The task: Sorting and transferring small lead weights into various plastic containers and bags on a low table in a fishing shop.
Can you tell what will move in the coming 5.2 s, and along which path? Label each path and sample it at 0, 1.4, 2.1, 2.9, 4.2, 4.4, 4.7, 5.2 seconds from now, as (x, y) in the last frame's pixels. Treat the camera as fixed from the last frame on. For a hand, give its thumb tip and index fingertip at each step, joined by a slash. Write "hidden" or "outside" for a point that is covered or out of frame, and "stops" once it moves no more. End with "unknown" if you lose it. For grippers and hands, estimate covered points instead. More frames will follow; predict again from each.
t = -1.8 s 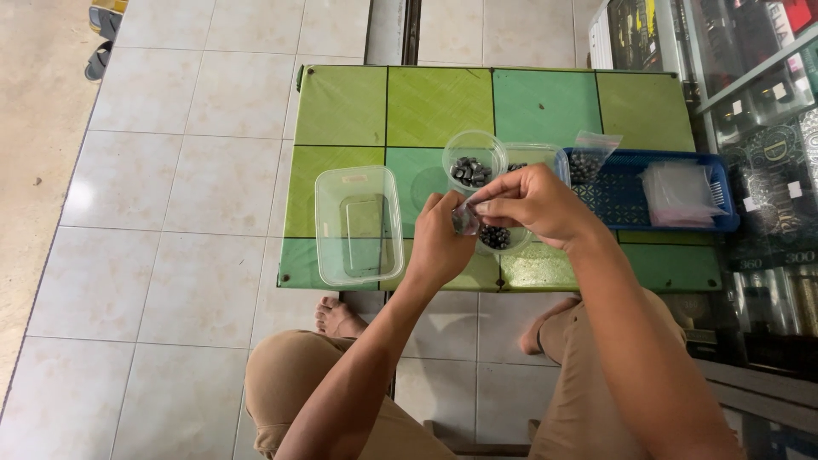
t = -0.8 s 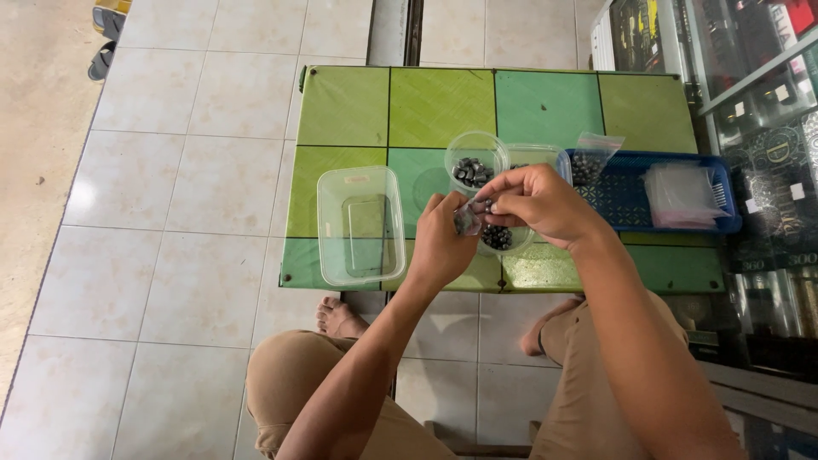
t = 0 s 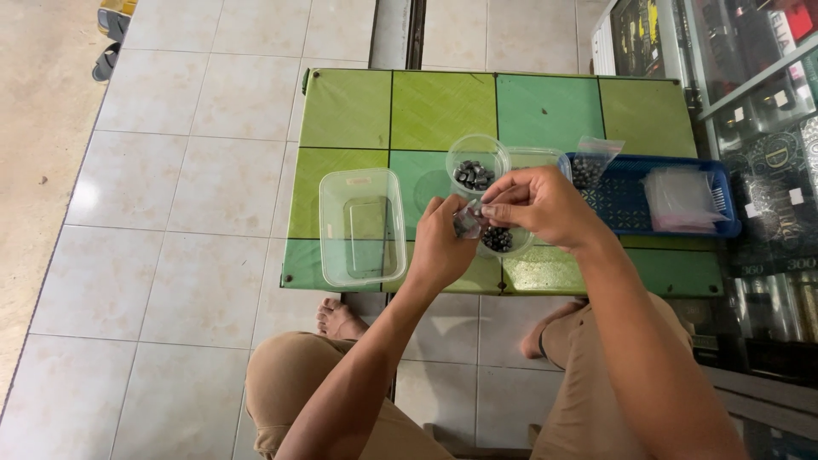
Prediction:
small clear zip bag: (468, 222) (466, 220) (467, 222) (467, 221) (466, 222) (463, 216) (482, 211) (497, 204)
left hand: (481, 225)/(469, 219) (463, 214)/(461, 213) (475, 221)/(463, 214) (481, 226)/(468, 218) (479, 229)/(469, 216) (475, 229)/(465, 205) (458, 202)/(469, 189) (470, 210)/(474, 188)
right hand: (489, 213)/(485, 198) (484, 240)/(493, 250) (493, 217)/(496, 211) (486, 211)/(479, 205) (474, 212)/(478, 202) (469, 232)/(470, 219) (505, 194)/(498, 192) (509, 190)/(507, 178)

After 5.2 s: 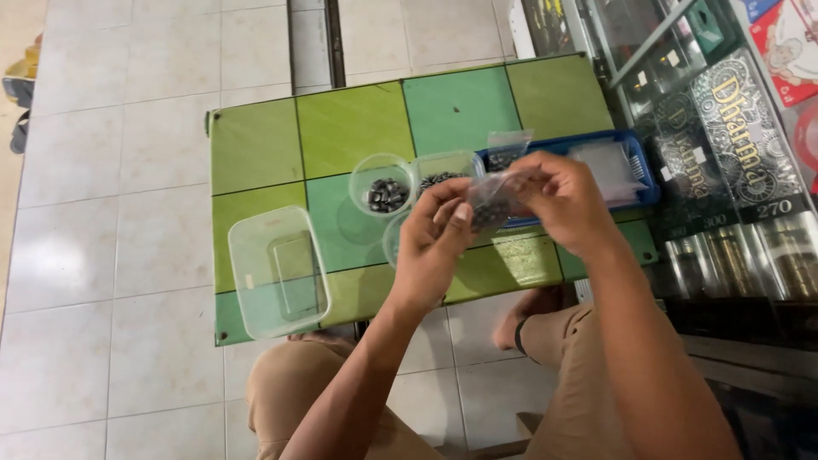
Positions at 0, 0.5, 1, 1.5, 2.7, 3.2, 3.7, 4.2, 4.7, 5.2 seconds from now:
small clear zip bag: (493, 201) (484, 188) (482, 184) (612, 171) stops
small clear zip bag: hidden hidden hidden hidden (488, 215) (484, 214) (481, 215) (476, 203) (475, 202) (478, 216)
left hand: (469, 208)/(473, 186) (509, 294)/(498, 246) (502, 309)/(488, 258) (482, 310)/(470, 263) (502, 242)/(489, 167) (488, 237)/(479, 167) (489, 234)/(482, 198) (479, 225)/(489, 191) (495, 218)/(480, 194) (490, 231)/(484, 205)
right hand: (509, 187)/(507, 175) (496, 171)/(489, 174) (495, 161)/(485, 164) (594, 197)/(568, 183) (486, 241)/(495, 215) (492, 225)/(491, 219) (492, 223)/(484, 200) (497, 218)/(513, 236) (497, 219)/(510, 237) (494, 225)/(513, 236)

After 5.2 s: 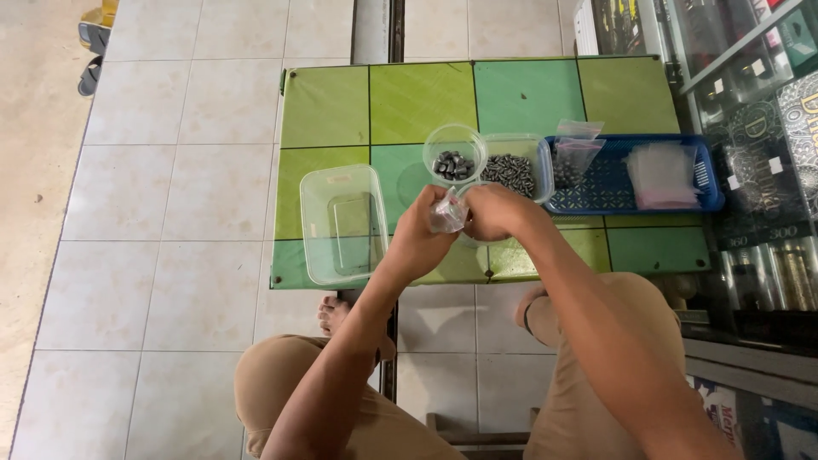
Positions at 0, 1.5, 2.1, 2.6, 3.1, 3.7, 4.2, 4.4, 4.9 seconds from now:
small clear zip bag: (447, 213) (441, 218) (440, 220) (441, 219) (441, 220) (442, 215) (430, 208) (444, 217) (443, 211)
left hand: (460, 227)/(453, 202) (464, 227)/(446, 216) (463, 225)/(445, 216) (463, 227)/(447, 214) (463, 229)/(447, 216) (454, 222)/(443, 216) (438, 215)/(430, 206) (437, 219)/(443, 206) (443, 222)/(442, 208)
right hand: (468, 221)/(486, 231) (460, 202)/(456, 193) (461, 200)/(456, 195) (464, 205)/(454, 196) (464, 204)/(454, 197) (459, 202)/(461, 189) (468, 227)/(478, 241) (469, 238)/(479, 242) (468, 230)/(475, 236)

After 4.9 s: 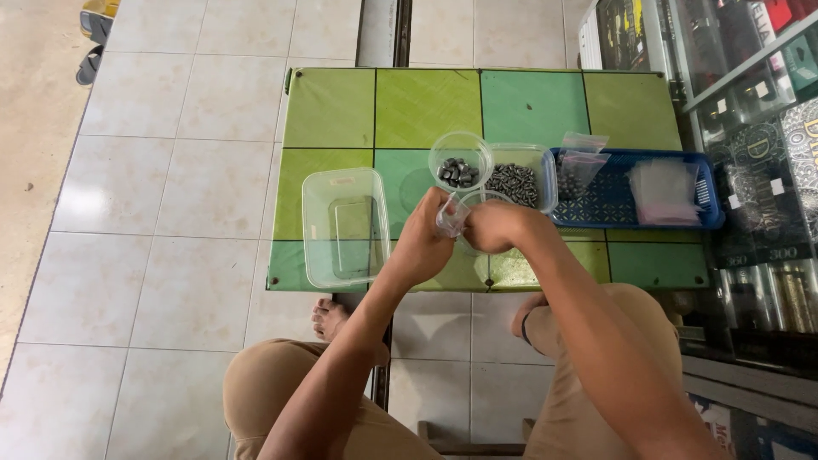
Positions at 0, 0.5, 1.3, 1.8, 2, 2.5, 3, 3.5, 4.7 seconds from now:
left hand: (450, 227)/(451, 213) (464, 230)/(448, 213) (468, 226)/(454, 219) (470, 227)/(457, 220) (468, 231)/(456, 222) (466, 232)/(455, 221) (466, 231)/(454, 220) (465, 230)/(455, 221) (446, 223)/(448, 214)
right hand: (473, 236)/(480, 242) (473, 225)/(478, 220) (476, 206)/(470, 200) (480, 210)/(467, 202) (467, 220)/(464, 206) (464, 215)/(461, 204) (474, 210)/(464, 202) (467, 219)/(464, 201) (475, 235)/(487, 245)

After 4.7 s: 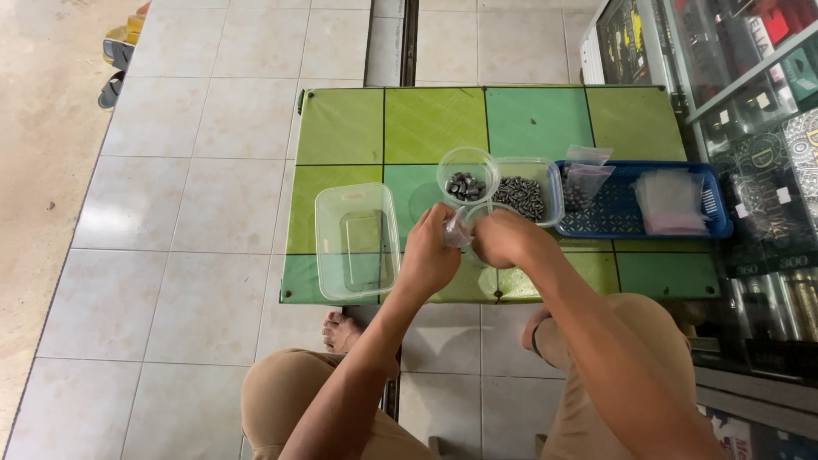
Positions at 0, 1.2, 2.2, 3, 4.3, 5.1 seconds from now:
left hand: (453, 232)/(455, 224) (463, 238)/(457, 227) (472, 234)/(460, 230) (470, 234)/(457, 229) (465, 234)/(451, 225) (460, 239)/(451, 226)
right hand: (481, 244)/(494, 254) (478, 221)/(482, 224) (477, 222)/(472, 212) (482, 224)/(463, 205) (476, 238)/(488, 251) (477, 248)/(491, 258)

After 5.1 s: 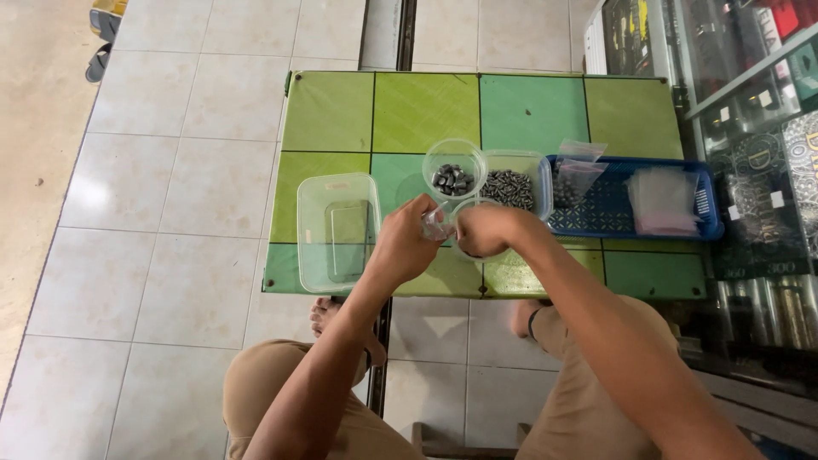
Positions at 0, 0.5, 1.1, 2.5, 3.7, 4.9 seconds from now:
small clear zip bag: (437, 225) (444, 224) (458, 226) (452, 225) (436, 204) (446, 217)
left hand: (446, 233)/(437, 221) (448, 233)/(444, 221) (466, 236)/(453, 219) (464, 231)/(450, 220) (448, 204)/(434, 199) (446, 226)/(443, 207)
right hand: (466, 243)/(479, 253) (474, 233)/(475, 242) (480, 211)/(474, 202) (462, 210)/(461, 209) (474, 235)/(481, 239) (473, 234)/(482, 246)

